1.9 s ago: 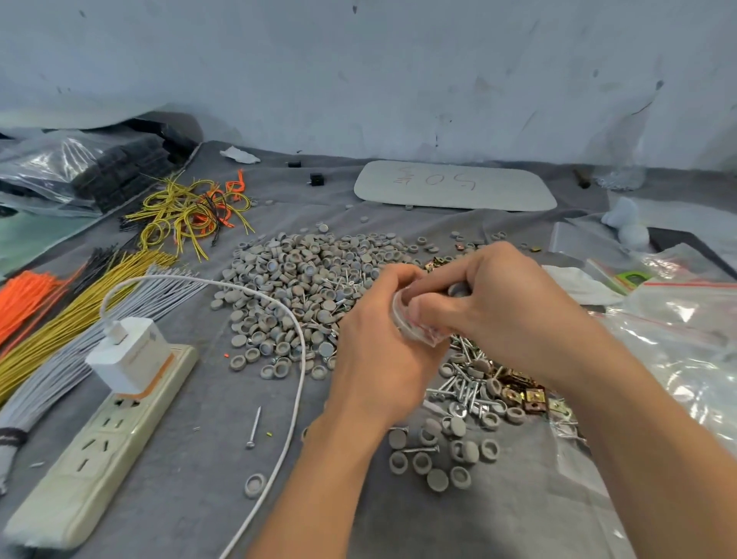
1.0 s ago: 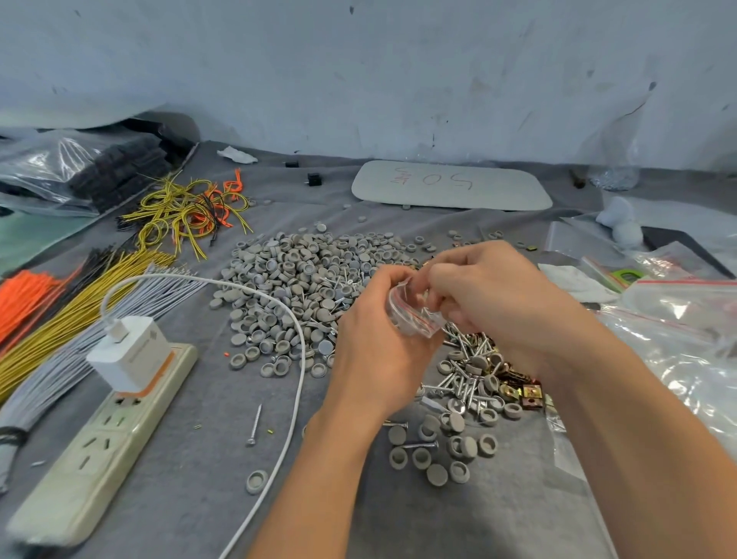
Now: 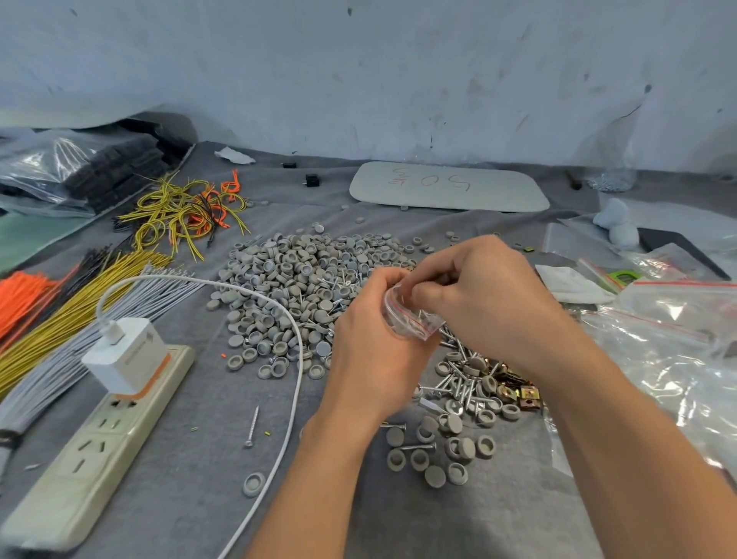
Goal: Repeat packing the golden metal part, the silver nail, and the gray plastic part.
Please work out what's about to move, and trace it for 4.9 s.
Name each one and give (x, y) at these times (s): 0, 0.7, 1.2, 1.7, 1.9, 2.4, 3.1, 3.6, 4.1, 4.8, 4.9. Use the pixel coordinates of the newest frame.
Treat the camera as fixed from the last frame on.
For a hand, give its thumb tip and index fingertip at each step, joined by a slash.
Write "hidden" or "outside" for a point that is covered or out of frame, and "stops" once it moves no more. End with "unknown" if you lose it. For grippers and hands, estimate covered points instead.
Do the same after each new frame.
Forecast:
clear zip bag with red stripe: (411, 315) (400, 302) (401, 301) (405, 310) (418, 329) (419, 326) (418, 340) (419, 345) (418, 330) (448, 312) (456, 310)
left hand: (440, 327)/(420, 288) (437, 316)/(413, 278) (435, 317)/(411, 276) (415, 301)/(438, 249) (420, 303)/(428, 252) (396, 282)/(388, 279) (421, 290)/(416, 283) (419, 295)/(418, 291) (402, 280)/(403, 287) (439, 347)/(442, 316) (428, 335)/(445, 322)
right hand: (419, 290)/(396, 296) (413, 266)/(376, 256) (417, 259)/(385, 244) (410, 294)/(399, 264) (438, 286)/(429, 284) (453, 274)/(454, 274) (418, 288)/(421, 291) (416, 292)/(419, 289) (446, 274)/(431, 277) (482, 284)/(470, 283) (495, 276)/(466, 282)

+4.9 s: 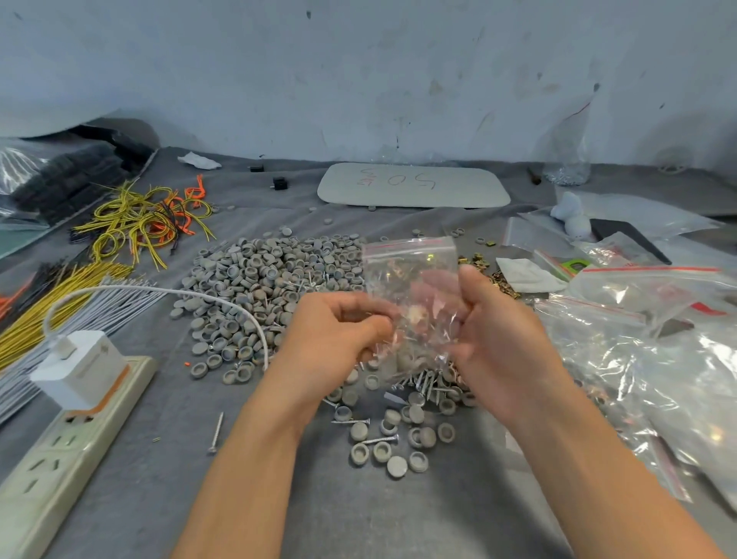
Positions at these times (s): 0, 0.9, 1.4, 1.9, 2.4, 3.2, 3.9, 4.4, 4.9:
clear zip bag with red stripe: (412, 305) (640, 370) (599, 348) (593, 345) (599, 343) (624, 338) (599, 341) (595, 357) (595, 357)
clear zip bag with red stripe: hidden hidden hidden hidden hidden (710, 438) (718, 412) outside (583, 338)
left hand: (388, 331)/(402, 317) (622, 368)/(611, 306) (621, 392)/(605, 341) (602, 386)/(593, 355) (588, 372)/(590, 329) (677, 411)/(655, 361) (709, 467)/(652, 410) outside/(653, 300) (517, 357)/(510, 313)
right hand: (446, 271)/(421, 278) (644, 358)/(650, 325) (699, 382)/(693, 394) (690, 362)/(686, 370) (684, 385)/(675, 373) (658, 359)/(666, 368) (707, 354)/(714, 349) outside (617, 311)/(588, 302)

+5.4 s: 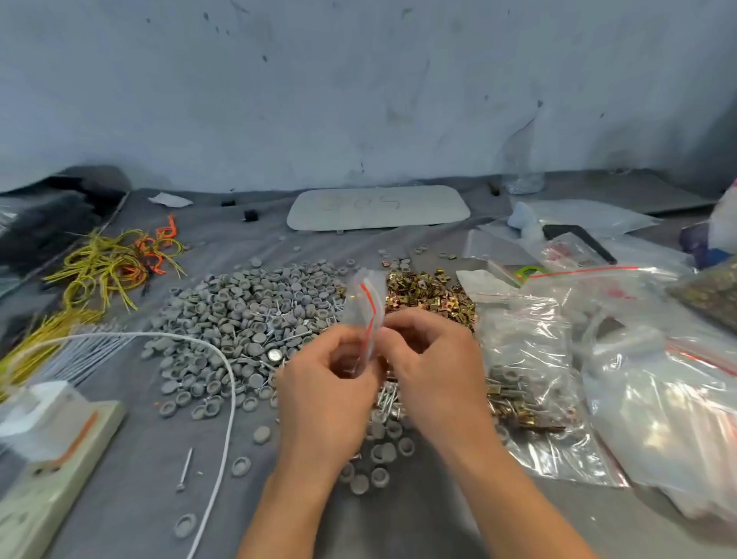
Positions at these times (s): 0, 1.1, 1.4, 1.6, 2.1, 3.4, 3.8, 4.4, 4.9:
clear zip bag with red stripe: (366, 317) (332, 340) (307, 318) (261, 325) (274, 334) (316, 320) (307, 318) (309, 333) (294, 338)
left hand: (386, 356)/(381, 332) (286, 342)/(297, 322) (314, 341)/(321, 317) (339, 346)/(358, 326) (369, 362)/(387, 339) (347, 341)/(313, 273) (326, 339)/(288, 288) (319, 360)/(303, 286) (400, 353)/(391, 314)
right hand: (373, 334)/(369, 336) (373, 329)/(375, 331) (336, 340)/(319, 334) (342, 364)/(306, 352) (340, 371)/(321, 334) (357, 288)/(383, 262) (407, 299)/(391, 296) (417, 301)/(402, 300) (410, 334)/(391, 341)

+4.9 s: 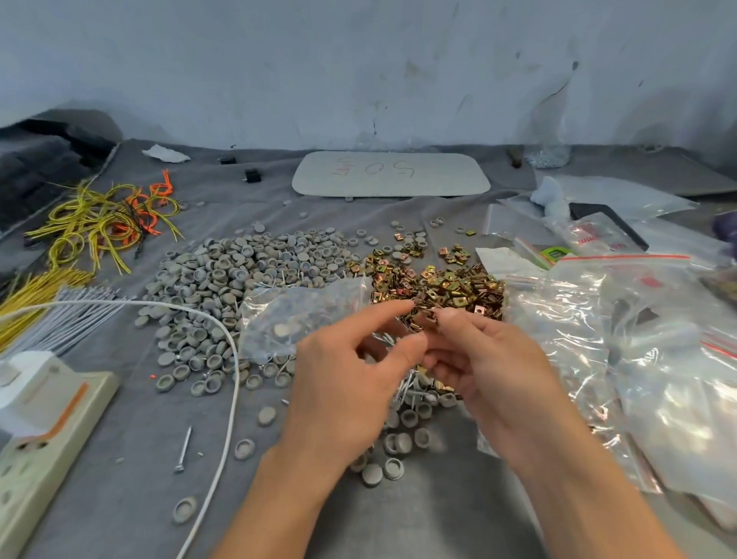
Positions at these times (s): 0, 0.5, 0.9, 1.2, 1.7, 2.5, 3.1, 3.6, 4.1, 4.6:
golden metal clip: (426, 319) (420, 343) (425, 340) (428, 352) (411, 341) (413, 337) (405, 343) (376, 326) (413, 346) (402, 334)
left hand: (427, 340)/(418, 295) (424, 353)/(418, 326) (427, 349)/(417, 323) (428, 356)/(428, 341) (394, 336)/(406, 324) (408, 341)/(411, 320) (399, 348)/(416, 315) (377, 329)/(387, 324) (406, 348)/(419, 336) (396, 338)/(413, 336)
right hand: (434, 317)/(413, 324) (415, 359)/(411, 325) (415, 358)/(418, 329) (425, 388)/(419, 343) (417, 347)/(411, 333) (407, 354)/(410, 331) (405, 355)/(405, 325) (403, 379)/(403, 359) (409, 351)/(413, 345) (400, 340)/(404, 334)

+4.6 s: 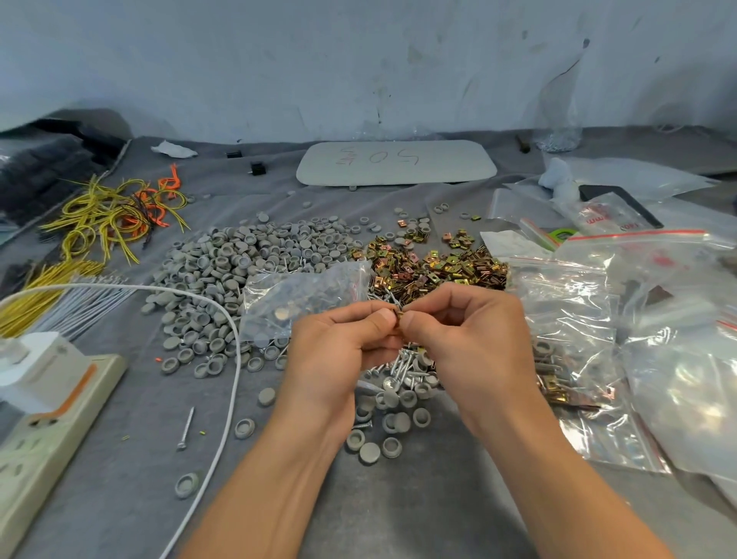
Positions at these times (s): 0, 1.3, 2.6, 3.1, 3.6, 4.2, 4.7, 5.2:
golden metal clip: (398, 312) hidden (413, 322) (415, 323) (416, 331) (416, 387) (416, 441) (416, 441)
left hand: (393, 317)/(408, 313) (404, 337)/(416, 327) (409, 335)/(414, 302) (425, 331)/(424, 318) (413, 335)/(417, 330) (407, 341)/(425, 324) (389, 324)/(409, 303) (373, 317)/(397, 302)
right hand: (397, 319)/(399, 311) (401, 347)/(407, 338) (415, 329)/(415, 334) (418, 316)/(424, 337) (430, 302)/(436, 343) (421, 313)/(431, 345) (430, 306)/(426, 335) (442, 359)/(410, 313)

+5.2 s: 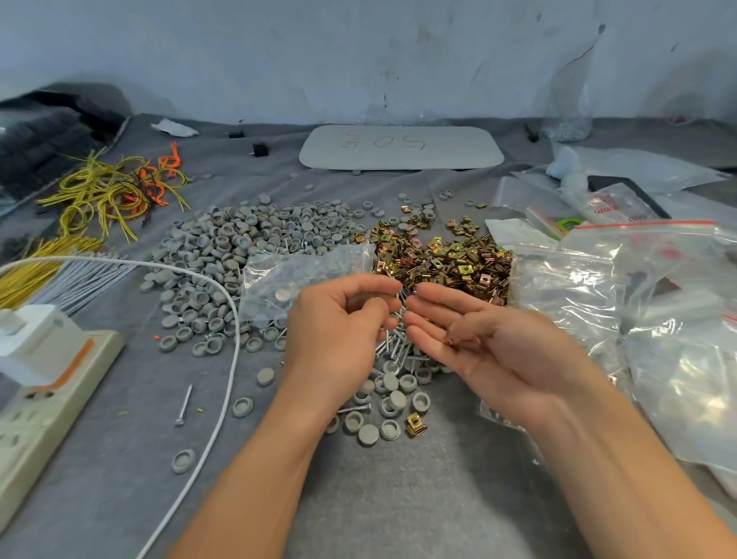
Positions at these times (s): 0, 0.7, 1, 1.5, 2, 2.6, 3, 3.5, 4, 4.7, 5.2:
clear zip bag with red stripe: (302, 278) (299, 269) (301, 266) (285, 285) (327, 263) (315, 253) (283, 264) (285, 277) stops
golden metal clip: (415, 424) (415, 424) (415, 424) (415, 424) (415, 424) (415, 424) (412, 373) (410, 310) (414, 310) (406, 328) (400, 305)
golden metal clip: (453, 342) (422, 304) (410, 289) hidden hidden hidden hidden (259, 289) stops
left hand: (375, 300)/(400, 285) (383, 283)/(355, 268) (349, 272)/(348, 284) (327, 257)/(347, 231) (360, 271)/(367, 222) (300, 250)/(284, 211) (343, 276)/(339, 250) (415, 315)/(427, 292) (413, 313)/(421, 297) (416, 348)/(411, 315) (407, 321)/(402, 298)
right hand: (444, 344)/(412, 297) (402, 279)/(400, 254) (396, 285)/(384, 266) (362, 295)/(345, 274) (385, 291)/(378, 266) (399, 308)/(370, 301) (410, 443)/(401, 420) (409, 317)/(411, 307) (416, 309)/(414, 309) (404, 345)/(403, 317) (396, 337)/(394, 300)

